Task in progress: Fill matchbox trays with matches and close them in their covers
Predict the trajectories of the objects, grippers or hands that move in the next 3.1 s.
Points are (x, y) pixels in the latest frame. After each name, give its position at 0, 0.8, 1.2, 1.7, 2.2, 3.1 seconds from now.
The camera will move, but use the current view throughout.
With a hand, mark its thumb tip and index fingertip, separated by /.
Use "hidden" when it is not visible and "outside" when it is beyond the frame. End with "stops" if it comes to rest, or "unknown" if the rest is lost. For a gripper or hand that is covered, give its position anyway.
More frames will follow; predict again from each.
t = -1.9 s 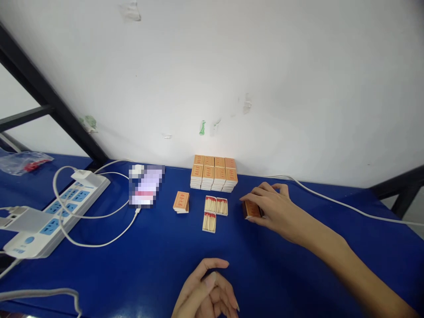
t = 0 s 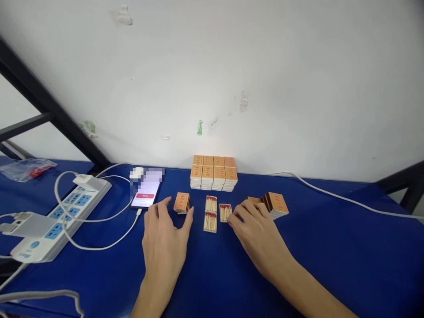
match tray with red-tipped matches: (225, 213) (235, 227) (240, 244) (232, 257) (235, 262) (234, 274)
orange matchbox cover: (182, 201) (214, 266) (215, 271) (209, 269) (210, 270) (212, 278)
left hand: (188, 207)/(172, 199) (206, 274)/(208, 256) (212, 274)/(217, 259) (212, 274)/(211, 258) (213, 277)/(211, 259) (217, 287)/(215, 264)
right hand: (238, 220)/(233, 224) (237, 233)/(242, 229) (246, 251)/(244, 237) (240, 261)/(234, 247) (242, 271)/(235, 254) (244, 282)/(225, 259)

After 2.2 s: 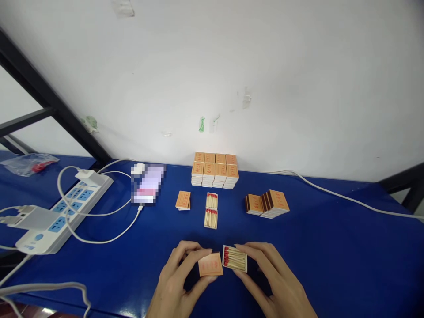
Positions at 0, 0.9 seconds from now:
match tray with red-tipped matches: (235, 258) (233, 270)
left hand: (213, 271)/(212, 254) (217, 282)/(216, 259)
right hand: (242, 266)/(235, 250) (243, 277)/(225, 254)

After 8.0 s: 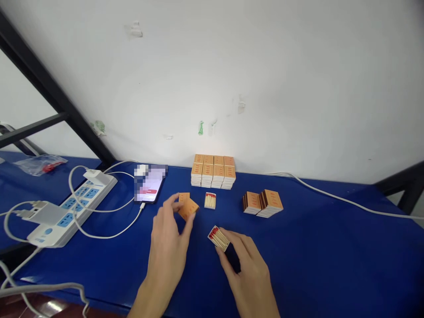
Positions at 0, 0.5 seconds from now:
match tray with red-tipped matches: (219, 238) (222, 248)
orange matchbox cover: (188, 208) (201, 249)
left hand: (189, 207)/(179, 192) (198, 254)/(187, 225)
right hand: (222, 243)/(217, 229) (227, 256)/(222, 233)

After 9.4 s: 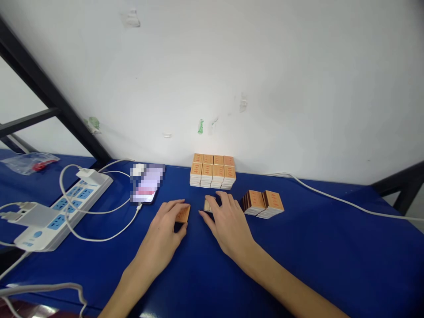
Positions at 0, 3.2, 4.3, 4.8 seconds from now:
orange matchbox cover: (183, 213) hidden (259, 197) (260, 197)
left hand: (189, 220)/(189, 205) outside/(214, 247) (227, 269)/(228, 251) (263, 216)/(241, 202)

